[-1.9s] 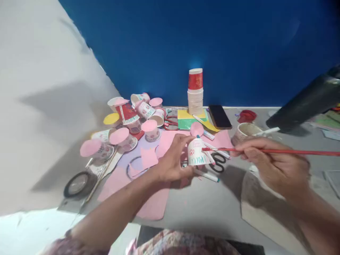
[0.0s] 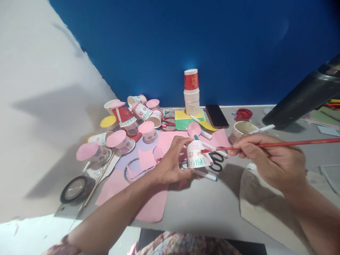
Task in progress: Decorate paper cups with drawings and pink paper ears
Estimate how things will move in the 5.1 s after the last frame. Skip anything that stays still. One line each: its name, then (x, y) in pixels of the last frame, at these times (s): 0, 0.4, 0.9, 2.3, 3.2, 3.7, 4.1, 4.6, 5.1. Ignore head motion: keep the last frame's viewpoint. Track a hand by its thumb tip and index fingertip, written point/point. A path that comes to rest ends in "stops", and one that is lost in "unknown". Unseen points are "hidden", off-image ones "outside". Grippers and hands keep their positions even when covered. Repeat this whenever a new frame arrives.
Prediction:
long red paintbrush: (271, 145) (271, 147) (272, 146) (272, 146) (278, 143) (284, 138) (272, 144) (267, 144) (269, 143)
left hand: (198, 174)/(196, 143) (198, 174)/(196, 143) (197, 173)/(196, 143) (195, 173)/(197, 145) (194, 172)/(196, 144) (193, 168)/(194, 139) (195, 169)/(195, 140) stops
right hand: (240, 144)/(233, 152) (239, 146)/(232, 156) (240, 145)/(232, 154) (241, 145)/(233, 155) (245, 143)/(235, 151) (241, 138)/(235, 143) (237, 143)/(231, 149) (236, 144)/(230, 152) (238, 142)/(233, 147)

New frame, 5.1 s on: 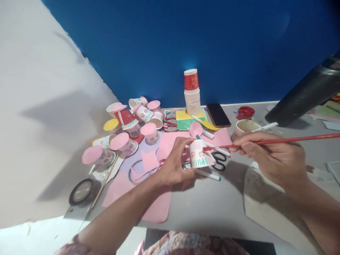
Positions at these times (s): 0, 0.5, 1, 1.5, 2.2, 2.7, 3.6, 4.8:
left hand: (198, 172)/(198, 143) (201, 174)/(198, 144) (203, 175)/(199, 143) (203, 176)/(200, 144) (203, 177)/(204, 146) (200, 176)/(199, 145) stops
right hand: (241, 142)/(236, 146) (237, 143)/(232, 151) (242, 143)/(236, 147) (238, 148)/(232, 156) (238, 149)/(233, 158) (240, 148)/(235, 157) (242, 145)/(236, 154) (241, 143)/(235, 150)

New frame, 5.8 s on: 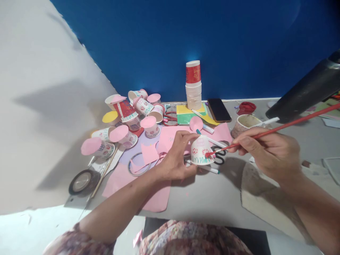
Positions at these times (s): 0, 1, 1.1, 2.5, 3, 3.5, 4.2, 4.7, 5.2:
white paper cup with flower and grass drawings: (201, 151) (201, 151) (201, 151) (203, 151) (204, 150) (197, 142) (195, 140) (190, 134) (182, 126)
long red paintbrush: (273, 130) (272, 132) (273, 133) (284, 130) (296, 125) (273, 94) (261, 78) (261, 71) (261, 71)
left hand: (197, 166)/(201, 139) (198, 167)/(201, 139) (197, 168)/(201, 138) (201, 168)/(202, 140) (200, 167)/(201, 139) (194, 154)/(192, 130) (192, 148)/(185, 130) (189, 145)/(182, 125) (183, 139)/(171, 116)
right hand: (238, 137)/(232, 144) (238, 136)/(233, 146) (235, 138)/(232, 149) (243, 135)/(237, 144) (256, 127)/(249, 136) unknown

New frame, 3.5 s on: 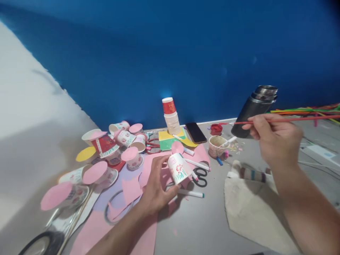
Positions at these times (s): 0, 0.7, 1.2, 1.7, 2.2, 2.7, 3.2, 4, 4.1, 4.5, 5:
white paper cup with flower and grass drawings: (179, 169) (178, 167) (172, 162) (164, 155) (163, 155) (147, 144) (117, 151) (133, 193) (146, 189) (166, 167) (169, 171)
long red paintbrush: (227, 121) (221, 107) (217, 104) stops
white marker with green end: (190, 193) (190, 193) (190, 193) (190, 193) (190, 193) (190, 193) (190, 193) (185, 194) (186, 194) (203, 162) (198, 158)
white marker with teal cap: (190, 169) (190, 169) (190, 169) (185, 163) (186, 166) (181, 175) stops
left hand: (178, 182)/(173, 157) (175, 176)/(168, 158) (173, 173)/(164, 153) (166, 168)/(153, 147) (166, 166)/(153, 148) (154, 155)/(136, 140) (124, 164)/(99, 144) (138, 209)/(117, 185) (145, 209)/(129, 180) (160, 184)/(161, 154) (168, 186)/(166, 160)

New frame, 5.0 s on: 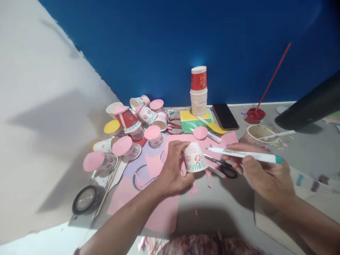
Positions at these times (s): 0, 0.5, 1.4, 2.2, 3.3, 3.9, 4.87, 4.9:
white marker with green end: (244, 155) (241, 167) (234, 167) (237, 166) (237, 170) (235, 172) (238, 173) (238, 173)
left hand: (192, 171)/(193, 146) (190, 172)/(195, 146) (191, 174)/(197, 148) (191, 173)/(197, 148) (192, 175)/(198, 149) stops
right hand: (239, 157)/(228, 149) (223, 165)/(223, 165) (218, 166)/(217, 168) (221, 163)/(221, 166) (220, 166)/(219, 168) (219, 168)/(218, 171) (221, 170)/(220, 173) (221, 170)/(221, 173)

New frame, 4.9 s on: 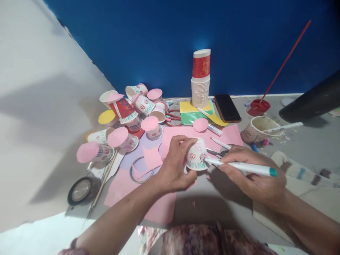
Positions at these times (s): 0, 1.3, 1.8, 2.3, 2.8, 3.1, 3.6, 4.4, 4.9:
white paper cup with flower and grass drawings: (197, 154) (199, 154) (199, 154) (199, 155) (200, 156) (199, 156) (200, 157) (203, 159) (204, 156)
white marker with green end: (241, 166) (241, 164) (245, 163) (247, 163) (245, 164) (245, 164) (244, 167) (220, 151) (234, 145)
left hand: (189, 170)/(198, 142) (191, 168)/(198, 142) (191, 169)/(199, 142) (190, 170)/(199, 142) (190, 171)/(201, 143) (190, 171)/(200, 143) (190, 173)/(201, 144) (204, 175)/(204, 142) (202, 176)/(201, 140)
right hand: (222, 162)/(221, 166) (224, 160)/(224, 166) (226, 159)/(227, 165) (226, 160)/(227, 164) (225, 159)/(226, 165) (225, 160)/(227, 165) (223, 162)/(224, 167) (207, 179)/(207, 142) (219, 170)/(222, 136)

